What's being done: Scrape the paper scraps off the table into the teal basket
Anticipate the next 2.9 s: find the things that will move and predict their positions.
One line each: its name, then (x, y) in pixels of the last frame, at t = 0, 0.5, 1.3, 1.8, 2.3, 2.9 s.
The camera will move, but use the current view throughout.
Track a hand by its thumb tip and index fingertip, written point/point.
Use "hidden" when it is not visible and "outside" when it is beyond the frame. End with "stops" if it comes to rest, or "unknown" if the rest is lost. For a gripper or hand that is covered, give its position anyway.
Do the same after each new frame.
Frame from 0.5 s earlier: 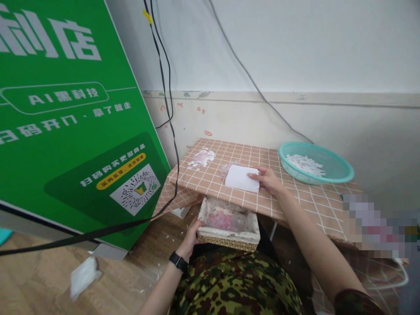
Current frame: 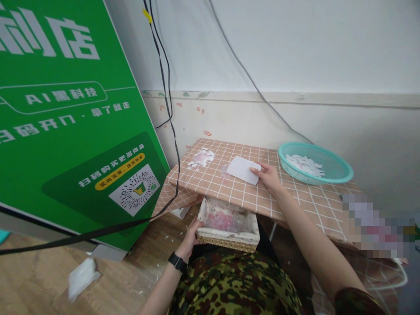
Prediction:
white plastic scraper card: (243, 170) (239, 170) (244, 171) (245, 176) (239, 178) (242, 173)
right hand: (253, 169)/(252, 163) (246, 169)/(246, 165) (251, 170)/(251, 165) (252, 172)/(251, 168) (247, 175)/(245, 169) (251, 171)/(249, 166)

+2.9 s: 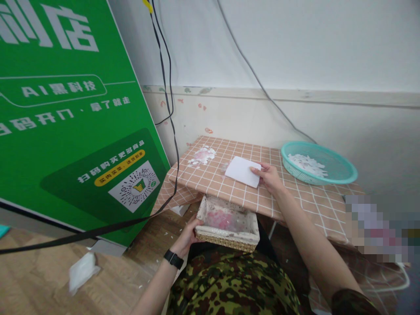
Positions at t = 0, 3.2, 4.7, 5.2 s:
right hand: (252, 170)/(251, 165) (252, 165)/(251, 164) (247, 169)/(244, 167) (243, 172)/(243, 162)

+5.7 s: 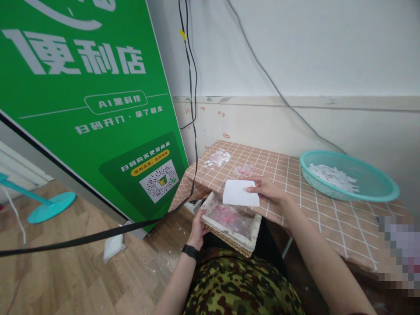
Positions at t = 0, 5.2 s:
white plastic scraper card: (241, 193) (258, 177)
right hand: (248, 190)/(242, 180) (268, 171)/(268, 167)

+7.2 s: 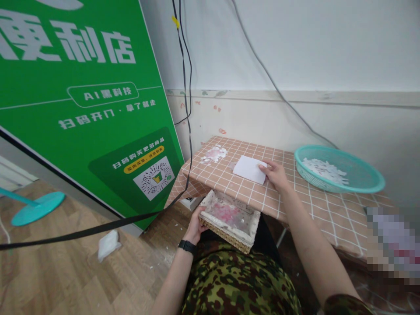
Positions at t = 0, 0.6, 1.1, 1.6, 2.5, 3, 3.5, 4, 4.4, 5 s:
white plastic scraper card: (250, 169) (249, 173) (247, 182) (264, 166) (254, 173) (249, 173) (258, 164) (253, 170) (257, 168) (259, 168)
right hand: (260, 166)/(261, 161) (258, 169)/(258, 165) (254, 175)/(252, 171) (273, 163)/(277, 160) (264, 166)/(265, 164) (257, 170)/(258, 167) (266, 163)/(268, 160) (263, 165)/(264, 161) (267, 164)/(269, 162) (270, 164)/(271, 162)

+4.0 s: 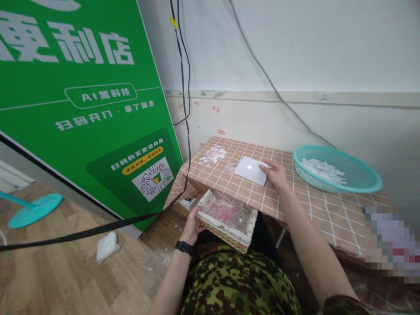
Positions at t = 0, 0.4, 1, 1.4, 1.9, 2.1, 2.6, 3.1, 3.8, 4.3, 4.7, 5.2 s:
white plastic scraper card: (251, 171) (256, 168) (258, 168) (254, 174) (253, 175) (248, 173) (248, 174) (247, 175) (248, 169) (254, 159) (245, 162) (244, 165)
right hand: (261, 166)/(262, 162) (266, 164)/(267, 162) (268, 165)/(270, 162) (263, 169)/(264, 168) (259, 169)/(261, 169) (258, 168)/(259, 165) (257, 169)/(258, 166) (254, 171)/(255, 168) (258, 167)/(258, 164) (261, 162)/(262, 160) (255, 165)/(253, 164) (254, 166)/(252, 165)

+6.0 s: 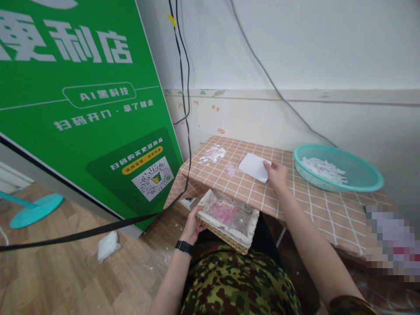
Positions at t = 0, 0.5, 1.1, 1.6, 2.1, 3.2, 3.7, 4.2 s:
white plastic scraper card: (255, 167) (250, 172) (246, 175) (248, 173) (249, 176) (249, 174) (242, 177) (242, 180)
right hand: (265, 162)/(264, 165) (259, 165)/(259, 167) (255, 167)/(255, 169) (257, 166)/(257, 168) (256, 168)/(258, 170) (257, 167)/(259, 169) (252, 172)/(252, 173) (251, 173)/(250, 174)

